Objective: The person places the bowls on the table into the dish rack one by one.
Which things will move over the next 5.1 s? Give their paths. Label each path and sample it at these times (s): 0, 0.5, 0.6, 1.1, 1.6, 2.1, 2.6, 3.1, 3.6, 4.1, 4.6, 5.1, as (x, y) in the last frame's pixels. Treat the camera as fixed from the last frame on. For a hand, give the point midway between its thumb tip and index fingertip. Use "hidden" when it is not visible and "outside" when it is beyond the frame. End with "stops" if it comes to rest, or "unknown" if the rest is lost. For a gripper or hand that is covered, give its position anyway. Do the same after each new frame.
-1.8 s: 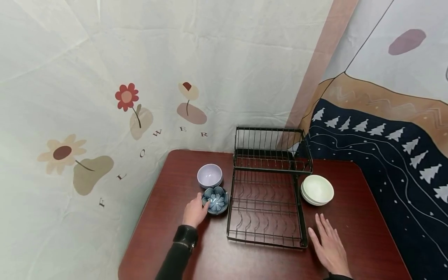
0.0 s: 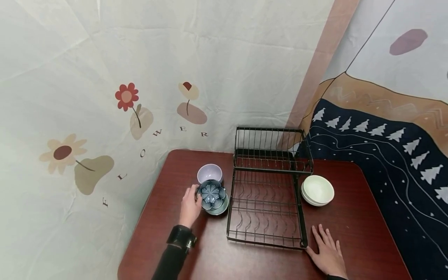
blue flower-patterned bowl: (211, 194) (218, 193) (221, 193) (240, 194) (248, 192) (250, 190) (249, 189) (247, 190) (248, 190) (251, 182) (250, 171) (250, 170)
left hand: (200, 190) (209, 192) (213, 193) (235, 190) (250, 195) (253, 190) (252, 189) (252, 193) (251, 195) (256, 186) (256, 178) (257, 180)

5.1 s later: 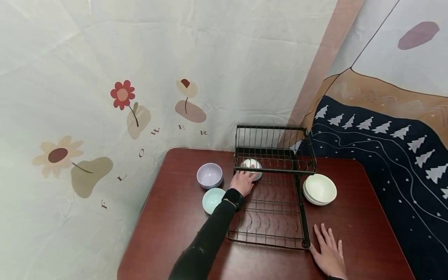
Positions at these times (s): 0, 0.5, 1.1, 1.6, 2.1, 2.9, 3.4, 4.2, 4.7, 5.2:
mint green bowl: (214, 201) (214, 201) (214, 201) (214, 201) (214, 201) (214, 201) (216, 202) (216, 201) (215, 195) (230, 200)
left hand: (258, 179) (260, 179) (265, 191) (258, 198) (230, 191) (205, 187) (206, 193) (206, 199) (206, 190) (226, 191)

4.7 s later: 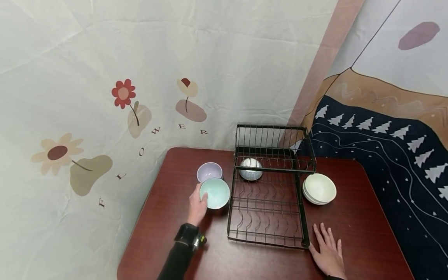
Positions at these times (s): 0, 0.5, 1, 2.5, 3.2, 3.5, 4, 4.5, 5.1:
mint green bowl: (215, 194) (230, 198) (240, 197) (249, 196) (249, 198) (248, 198) (247, 195) (249, 193) (249, 190)
left hand: (206, 189) (226, 190) (244, 193) (252, 199) (252, 201) (251, 202) (250, 201) (252, 198) (255, 197)

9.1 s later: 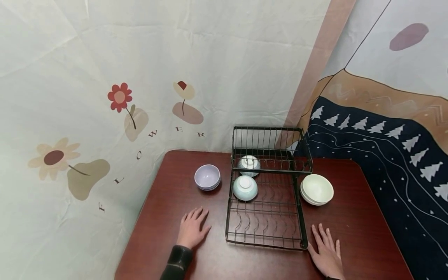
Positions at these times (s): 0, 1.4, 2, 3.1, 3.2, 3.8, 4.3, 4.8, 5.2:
cream bowl: (318, 188) (318, 189) (318, 189) (334, 191) (336, 192) (305, 201) (286, 200) (283, 195) (280, 195)
right hand: (312, 234) (331, 194) (338, 192) unknown

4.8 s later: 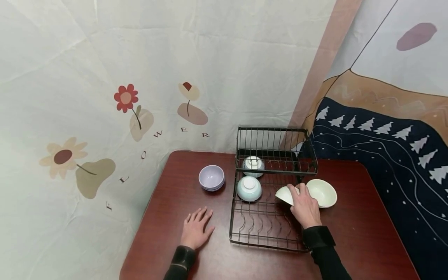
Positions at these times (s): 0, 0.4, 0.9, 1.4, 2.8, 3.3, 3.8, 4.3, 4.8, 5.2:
cream bowl: (287, 196) (284, 196) (283, 200) (284, 201) (285, 191) (283, 179) (281, 172) stops
right hand: (295, 196) (289, 196) (285, 204) (287, 207) (285, 196) (283, 185) (283, 179) stops

